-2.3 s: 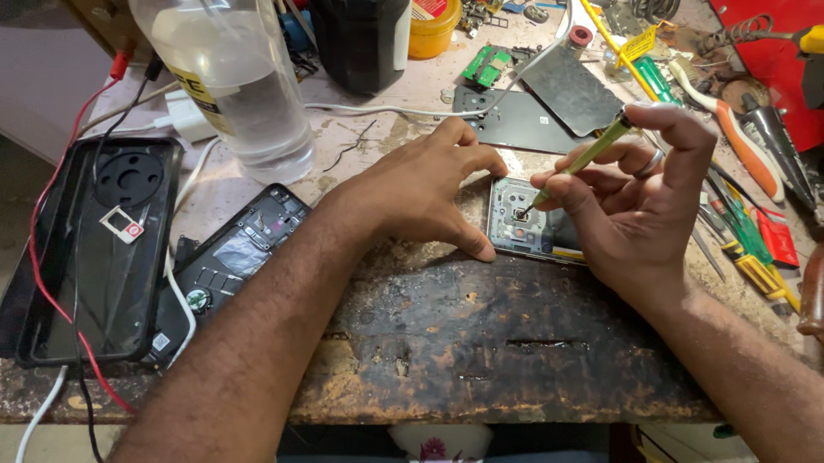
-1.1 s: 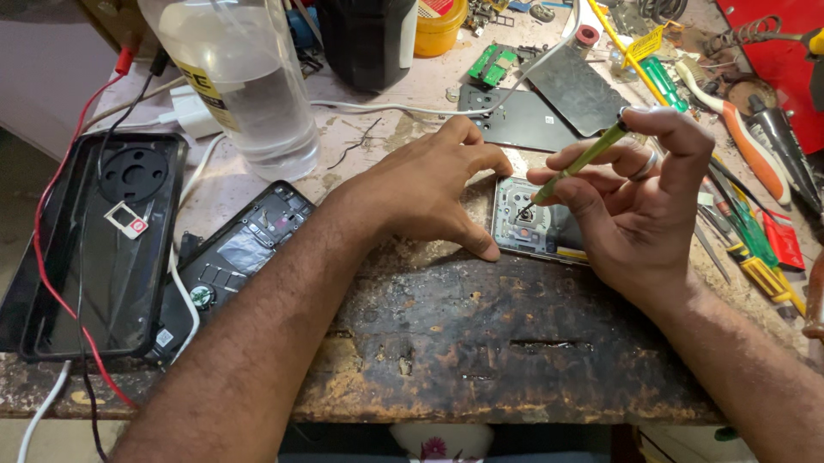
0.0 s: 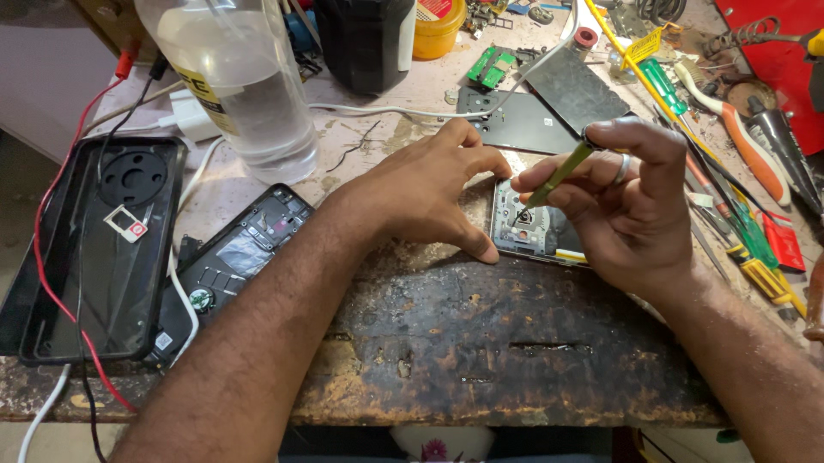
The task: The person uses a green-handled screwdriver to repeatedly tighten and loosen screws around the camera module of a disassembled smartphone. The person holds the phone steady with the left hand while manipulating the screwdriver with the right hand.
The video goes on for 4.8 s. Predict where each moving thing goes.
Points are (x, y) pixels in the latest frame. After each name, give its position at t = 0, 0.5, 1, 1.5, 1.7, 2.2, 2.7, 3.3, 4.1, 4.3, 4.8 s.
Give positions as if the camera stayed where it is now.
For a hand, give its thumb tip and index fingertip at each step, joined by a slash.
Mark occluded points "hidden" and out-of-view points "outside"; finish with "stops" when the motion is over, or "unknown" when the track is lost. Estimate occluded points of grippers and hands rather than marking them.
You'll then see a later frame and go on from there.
green-handled precision screwdriver: (560, 175) (560, 172) (571, 165) (573, 167) (559, 165) (557, 169) (558, 176) (553, 176) (565, 171) (556, 175) (581, 153)
right hand: (555, 193)/(594, 139) (552, 194)/(599, 140) (532, 193)/(601, 131) (539, 189)/(608, 130) (534, 187)/(595, 126) (535, 200)/(589, 140) (544, 198)/(593, 146) (534, 205)/(589, 144) (541, 203)/(598, 144) (539, 202)/(592, 145) (551, 183)/(627, 109)

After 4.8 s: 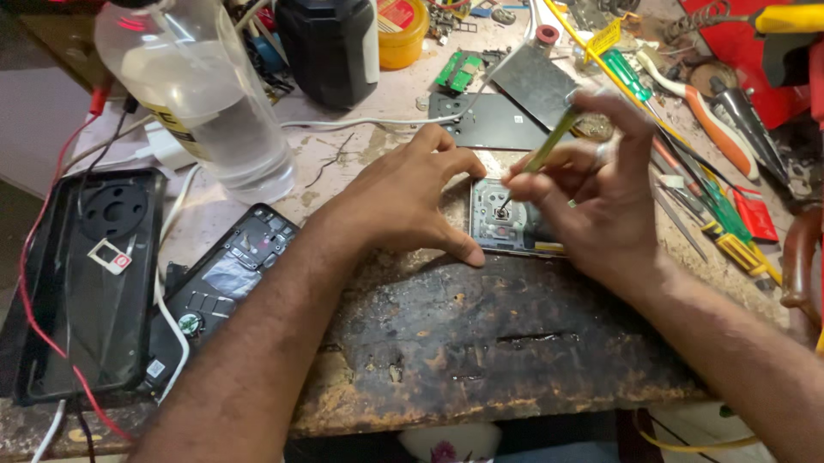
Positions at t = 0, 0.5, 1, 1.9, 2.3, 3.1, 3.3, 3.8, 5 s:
green-handled precision screwdriver: (542, 153) (576, 196) (564, 205) (576, 176) (572, 179) (560, 174) (554, 190) (564, 181) (567, 133)
right hand: (519, 183)/(579, 108) (550, 222)/(614, 166) (542, 231)/(595, 172) (547, 203)/(614, 129) (541, 211)/(607, 143) (538, 207)/(590, 135) (537, 213)/(587, 148) (534, 213)/(593, 149) (540, 160)/(601, 93)

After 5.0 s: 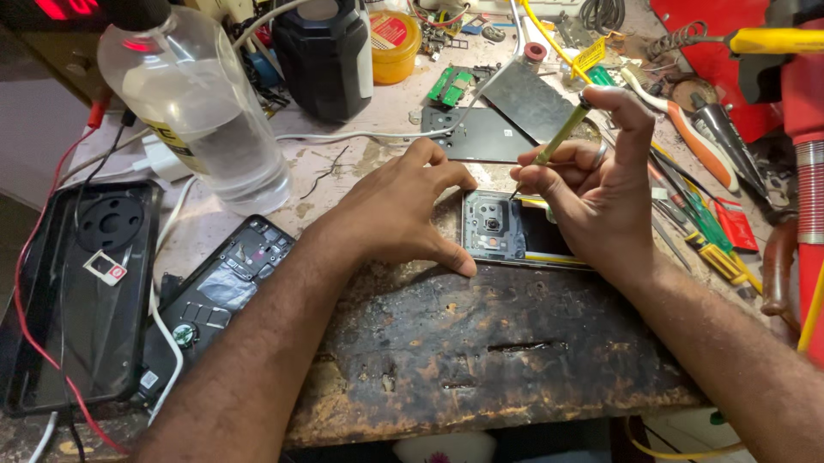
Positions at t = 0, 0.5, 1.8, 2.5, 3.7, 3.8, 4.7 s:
green-handled precision screwdriver: (554, 144) (541, 147) (568, 158) (577, 155) (534, 129) (518, 129) (509, 141)
right hand: (528, 170)/(585, 106) (525, 175)/(562, 111) (537, 187)/(602, 123) (546, 178)/(616, 118) (513, 161)/(561, 81) (497, 161)/(542, 81) (491, 175)/(535, 102)

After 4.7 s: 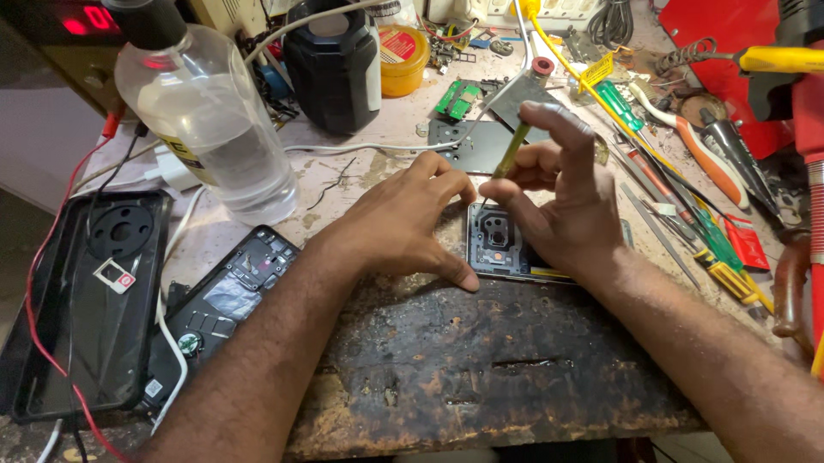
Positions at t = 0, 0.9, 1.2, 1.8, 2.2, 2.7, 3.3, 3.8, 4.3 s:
green-handled precision screwdriver: (510, 154) (509, 159) (505, 162) (494, 176) (511, 164) (519, 184) (519, 196) (515, 204) (507, 185)
left hand: (470, 295)/(467, 203) (472, 291)/(473, 198) (475, 293)/(474, 195) (475, 292)/(478, 187) (476, 289)/(470, 201) stops
right hand: (493, 188)/(535, 117) (490, 191)/(541, 114) (486, 195)/(529, 115) (486, 203)/(518, 139) (487, 201)/(534, 125) (503, 219)/(543, 137) (511, 221)/(543, 161) (501, 230)/(538, 169) (486, 221)/(530, 146)

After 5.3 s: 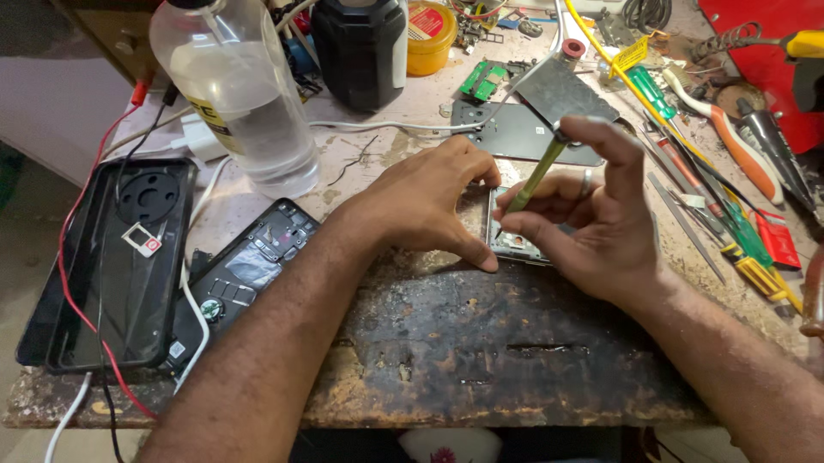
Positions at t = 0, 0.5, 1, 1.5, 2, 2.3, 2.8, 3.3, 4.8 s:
green-handled precision screwdriver: (532, 181) (519, 203) (526, 199) (557, 210) (544, 222) (600, 185) (580, 209) (575, 225) (575, 196)
right hand: (514, 223)/(564, 133) (515, 235)/(547, 169) (519, 229)/(556, 164) (540, 238)/(594, 174) (532, 249)/(574, 193) (559, 222)/(628, 145) (555, 245)/(612, 176) (560, 248)/(612, 194) (557, 221)/(607, 158)

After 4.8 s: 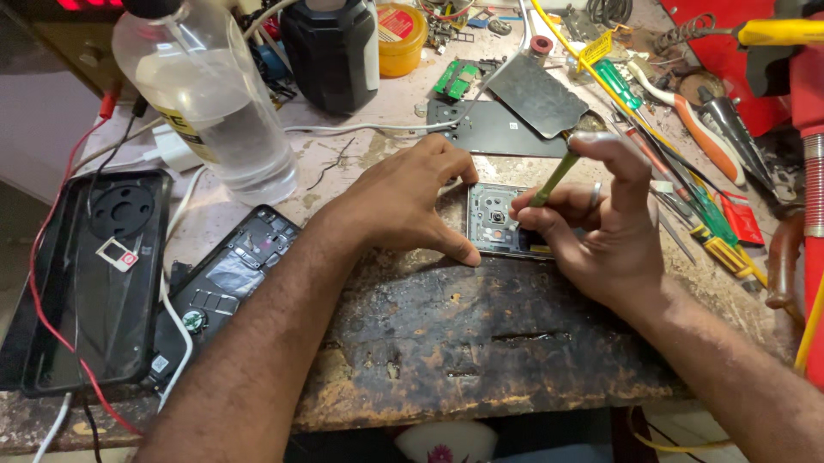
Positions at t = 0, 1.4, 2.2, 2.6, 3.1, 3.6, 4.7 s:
green-handled precision screwdriver: (550, 186) (519, 177) (563, 134) (552, 142) (545, 147) (546, 147) (510, 135)
right hand: (535, 212)/(578, 148) (504, 204)/(544, 134) (533, 169)/(599, 96) (526, 172)/(583, 101) (526, 172)/(571, 107) (526, 174)/(572, 106) (490, 168)/(533, 88)

